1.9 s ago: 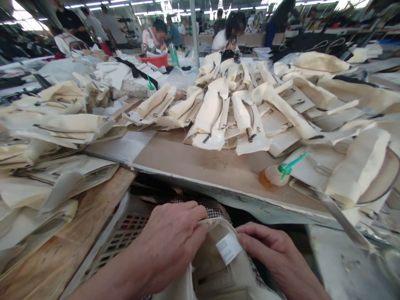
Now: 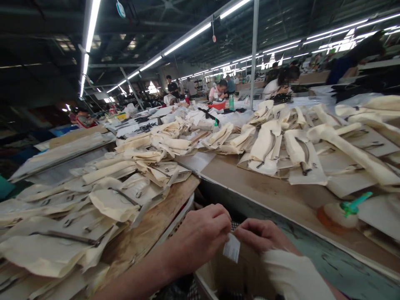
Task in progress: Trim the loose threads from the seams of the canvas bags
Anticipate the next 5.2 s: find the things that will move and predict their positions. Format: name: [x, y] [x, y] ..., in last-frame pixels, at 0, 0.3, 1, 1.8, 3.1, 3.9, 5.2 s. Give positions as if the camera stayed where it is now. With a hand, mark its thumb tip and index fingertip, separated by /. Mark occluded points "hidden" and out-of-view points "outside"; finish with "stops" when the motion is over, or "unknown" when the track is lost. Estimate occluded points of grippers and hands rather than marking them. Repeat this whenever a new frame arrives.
cream canvas bag with white label: [241, 273] [243, 271] [243, 269] [245, 269] [247, 269] [241, 260] [237, 261]
left hand: [227, 235]/[225, 237] [227, 232]/[226, 236] [228, 231]/[230, 235] [229, 235]/[234, 241] [230, 232]/[237, 233] [216, 234]/[220, 231] [215, 236]/[216, 231]
right hand: [236, 232]/[236, 242] [235, 229]/[236, 239] [237, 229]/[237, 239] [239, 229]/[237, 240] [244, 259]/[244, 240] [244, 235]/[240, 236] [235, 235]/[236, 244]

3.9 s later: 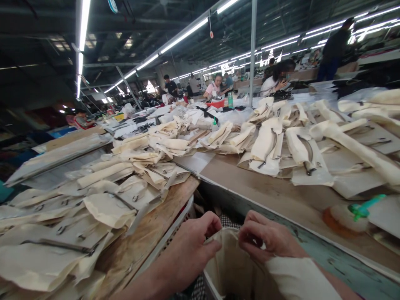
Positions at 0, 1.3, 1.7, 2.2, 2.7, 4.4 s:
cream canvas bag with white label: [244, 273] [240, 274] [243, 277] [242, 279] [233, 269] [235, 256]
left hand: [216, 245]/[221, 240] [216, 247]/[217, 241] [218, 247]/[216, 243] [218, 249]/[215, 245] [225, 238]/[221, 241] [221, 234]/[224, 235]
right hand: [247, 243]/[243, 245] [237, 245]/[238, 253] [239, 250]/[240, 259] [240, 248]/[243, 256] [248, 246]/[253, 259] [246, 236]/[249, 248]

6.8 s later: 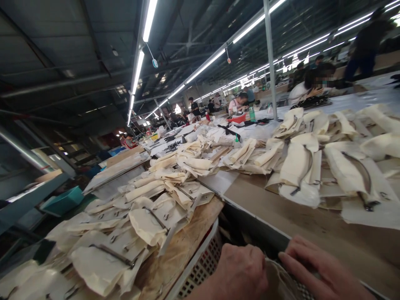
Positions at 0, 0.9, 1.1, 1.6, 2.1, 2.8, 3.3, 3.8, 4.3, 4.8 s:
cream canvas bag with white label: [275, 283] [275, 279] [278, 285] outside outside outside [288, 280] [286, 278] [292, 280] [293, 281]
left hand: [259, 273]/[258, 270] [256, 267]/[259, 263] [263, 274]/[265, 269] [262, 274]/[266, 274] [266, 271]/[271, 276] [267, 262]/[270, 261] [265, 253]/[273, 257] [265, 265]/[270, 261] [281, 274]/[277, 274] [286, 276]/[276, 275]
right hand: [282, 257]/[290, 279] [272, 259]/[275, 264] [271, 262]/[276, 265] [269, 262]/[272, 267] [274, 261]/[276, 266] [271, 255]/[281, 261] [278, 255]/[280, 257] [278, 256]/[280, 259] [286, 263]/[292, 275] [284, 267]/[293, 275]

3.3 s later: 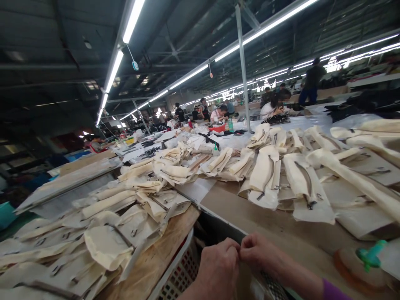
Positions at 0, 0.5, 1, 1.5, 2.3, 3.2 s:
cream canvas bag with white label: [251, 283] [250, 282] [254, 283] [254, 283] outside outside
left hand: [233, 260]/[240, 263] [233, 272]/[237, 268] [245, 279]/[241, 279] [249, 280]/[240, 281] [249, 289]/[245, 286] [247, 282]/[245, 279]
right hand: [244, 260]/[246, 262] [244, 261]/[246, 263] [250, 267]/[254, 277] [248, 271]/[255, 278] [248, 274]/[251, 280] [251, 271]/[245, 275]

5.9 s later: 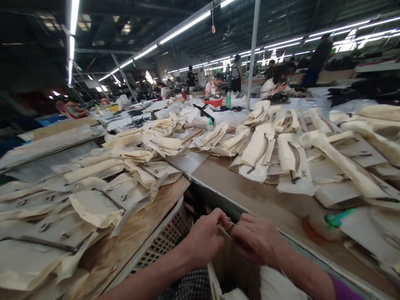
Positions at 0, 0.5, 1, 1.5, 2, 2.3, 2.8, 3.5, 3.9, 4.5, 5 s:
cream canvas bag with white label: [238, 271] [234, 269] [232, 268] [233, 269] [232, 265] [234, 275] [233, 279] [239, 278] [244, 282] [240, 280] [233, 271]
left hand: [219, 242]/[228, 232] [217, 241]/[225, 226] [216, 240]/[222, 232] [220, 238]/[223, 232] [221, 236]/[222, 233] [216, 242]/[218, 240] [215, 250]/[217, 249] [224, 244]/[220, 242] [228, 241]/[228, 250] [224, 244]/[222, 250] [224, 235]/[223, 243]
right hand: [238, 237]/[237, 245] [234, 243]/[234, 238] [236, 247]/[240, 248] [235, 249]/[241, 251] [241, 242]/[238, 243] [238, 244]/[233, 249] [224, 246]/[220, 248] [239, 256]/[233, 241] [242, 262]/[240, 246] [239, 253]/[236, 248] [236, 239]/[236, 243]

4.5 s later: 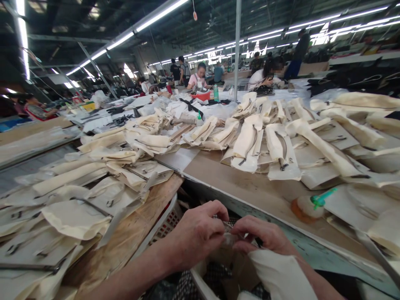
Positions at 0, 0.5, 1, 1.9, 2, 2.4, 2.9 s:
cream canvas bag with white label: [239, 271] [231, 262] [230, 259] [230, 253] [229, 254] [232, 260] [235, 267]
left hand: [221, 237]/[219, 244] [220, 229]/[220, 237] [222, 224]/[223, 230] [222, 221]/[222, 221] [223, 222]/[224, 218] [229, 225]/[227, 230] [230, 230]/[228, 235]
right hand: [236, 244]/[233, 239] [233, 230]/[232, 234] [233, 228]/[233, 234] [232, 221]/[241, 225] [233, 221]/[245, 224] [236, 225]/[250, 229] [240, 234]/[248, 233]

